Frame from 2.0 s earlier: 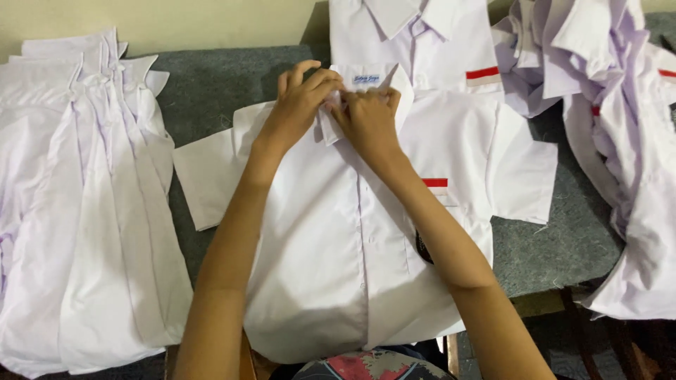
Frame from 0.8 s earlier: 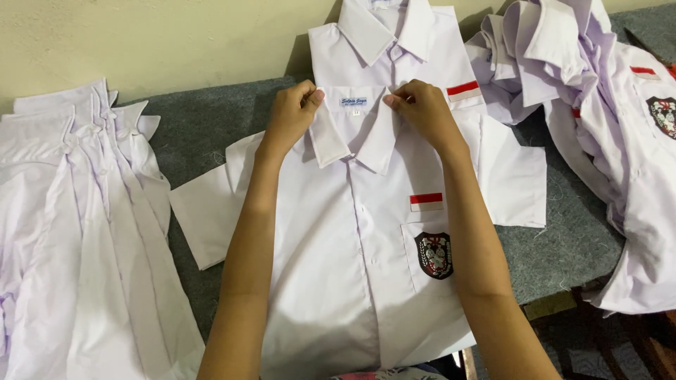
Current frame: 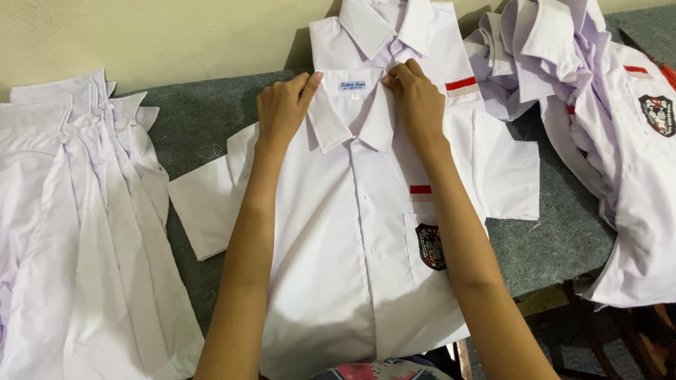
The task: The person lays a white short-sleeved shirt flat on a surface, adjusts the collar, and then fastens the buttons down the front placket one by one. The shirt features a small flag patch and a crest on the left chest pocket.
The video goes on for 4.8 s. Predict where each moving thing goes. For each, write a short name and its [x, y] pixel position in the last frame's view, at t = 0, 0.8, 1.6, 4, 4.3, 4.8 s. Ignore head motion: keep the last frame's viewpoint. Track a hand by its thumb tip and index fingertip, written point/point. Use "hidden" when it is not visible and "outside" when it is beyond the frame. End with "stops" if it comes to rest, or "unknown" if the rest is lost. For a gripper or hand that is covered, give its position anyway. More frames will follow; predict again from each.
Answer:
white short-sleeved shirt with flag patch and crest: [367, 234] [367, 229] [365, 218] [362, 229] [362, 235] [363, 229]
left hand: [317, 77]/[295, 100] [238, 104]/[215, 136] [196, 162]/[183, 163] unknown
right hand: [390, 74]/[392, 84] [466, 87]/[489, 95] [425, 179]/[417, 177] [365, 306]/[393, 315] [364, 191]/[366, 183] [354, 136]/[362, 103]

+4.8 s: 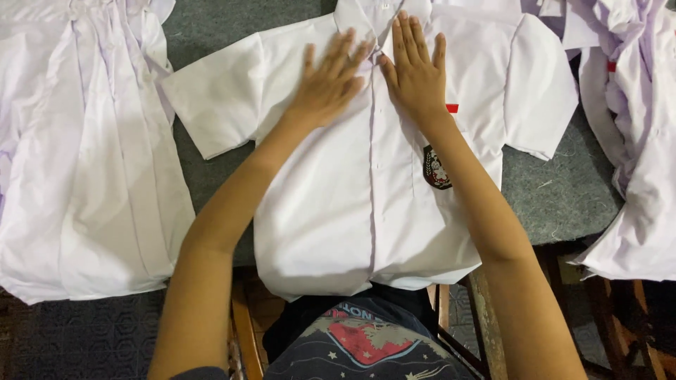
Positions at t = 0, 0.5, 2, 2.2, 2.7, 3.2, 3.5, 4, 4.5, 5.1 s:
left hand: [361, 77]/[359, 39] [329, 89]/[332, 83] [377, 112]/[369, 109] [371, 112]/[367, 110] [368, 112]/[365, 111] [367, 107]/[366, 109] [368, 105]/[367, 107] [367, 107]/[366, 113] [373, 94]/[367, 111] [358, 111]/[368, 108]
right hand: [381, 58]/[396, 21] [393, 101]/[387, 93] [371, 116]/[381, 119] [376, 119]/[385, 121] [379, 117]/[381, 113] [379, 114]/[379, 109] [379, 115]/[379, 109] [376, 115]/[372, 107] [371, 123]/[367, 119] [366, 121]/[377, 116]

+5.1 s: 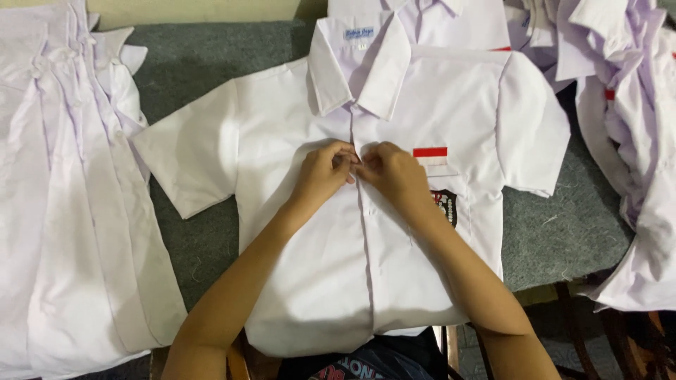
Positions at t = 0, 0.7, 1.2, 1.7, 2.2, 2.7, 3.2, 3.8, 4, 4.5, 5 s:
left hand: [347, 158]/[357, 154] [364, 156]/[358, 154] [361, 153]/[354, 153] [359, 151]/[358, 152] [362, 150]/[360, 155] [361, 143]/[357, 156] [355, 147]/[354, 158] [352, 150]/[352, 163] [353, 151]/[352, 162] [364, 154]/[359, 163] [357, 153]/[359, 160]
right hand: [356, 169]/[367, 161] [362, 159]/[371, 161] [370, 156]/[373, 150] [366, 155]/[368, 151] [358, 160]/[368, 152] [361, 161]/[367, 152] [362, 163]/[370, 155] [366, 161]/[372, 151] stops

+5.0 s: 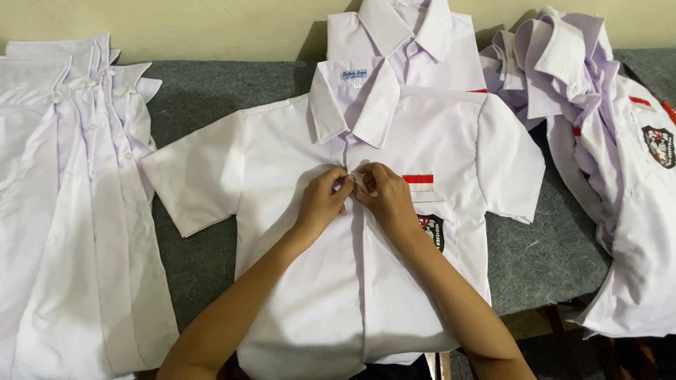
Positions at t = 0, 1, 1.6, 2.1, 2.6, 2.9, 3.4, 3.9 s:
right hand: [357, 188]/[361, 173] [362, 187]/[366, 184] stops

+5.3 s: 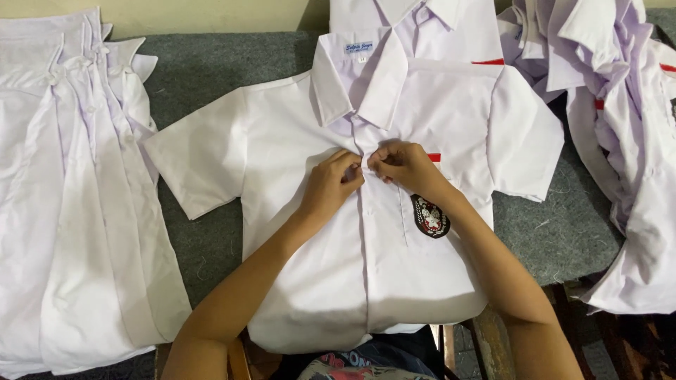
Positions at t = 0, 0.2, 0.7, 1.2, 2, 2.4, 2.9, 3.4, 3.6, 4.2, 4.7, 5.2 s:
white short-sleeved shirt with flag patch and crest: [365, 205] [365, 205] [365, 206] [364, 207] [364, 207] [364, 208] [364, 210] [370, 195] [367, 189] [364, 195] stops
left hand: [361, 171]/[360, 169] [359, 172]/[358, 170] [363, 163]/[357, 170] [363, 158]/[355, 170] [361, 164]/[357, 166] [360, 166]/[354, 168] [287, 103]/[281, 90] [248, 59]/[229, 57] [258, 63]/[237, 50] [364, 157]/[384, 131] [365, 160]/[384, 132] [356, 192]/[357, 192]
right hand: [371, 166]/[373, 165] [370, 174]/[373, 168] [367, 174]/[372, 174] [369, 168]/[369, 170] [369, 167]/[365, 167] [371, 173]/[370, 172] [453, 93]/[461, 78] [533, 35]/[538, 39] [513, 42]/[514, 30] [353, 242]/[357, 201] [362, 276]/[365, 247] [362, 210]/[375, 199]

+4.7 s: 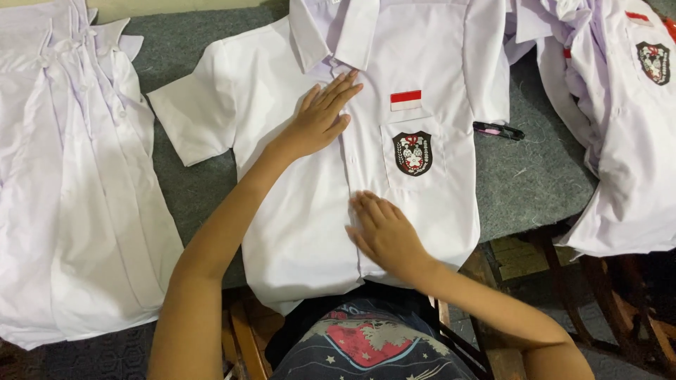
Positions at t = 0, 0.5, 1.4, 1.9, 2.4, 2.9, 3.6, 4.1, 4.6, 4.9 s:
left hand: [346, 118]/[361, 90] [340, 150]/[342, 152] [347, 154]/[345, 147] [346, 153]/[343, 147] [350, 154]/[346, 143] [347, 155]/[347, 144] [351, 151]/[347, 146] [348, 144]/[342, 150] [342, 142]/[345, 149] [350, 147]/[346, 147]
right hand: [349, 227]/[351, 201] [347, 170]/[359, 159] [353, 165]/[359, 161] [357, 165]/[359, 160] [354, 157]/[356, 156] [350, 163]/[356, 158] [352, 159]/[358, 156] [351, 159]/[358, 161] [357, 158]/[364, 167] [359, 155]/[365, 164]

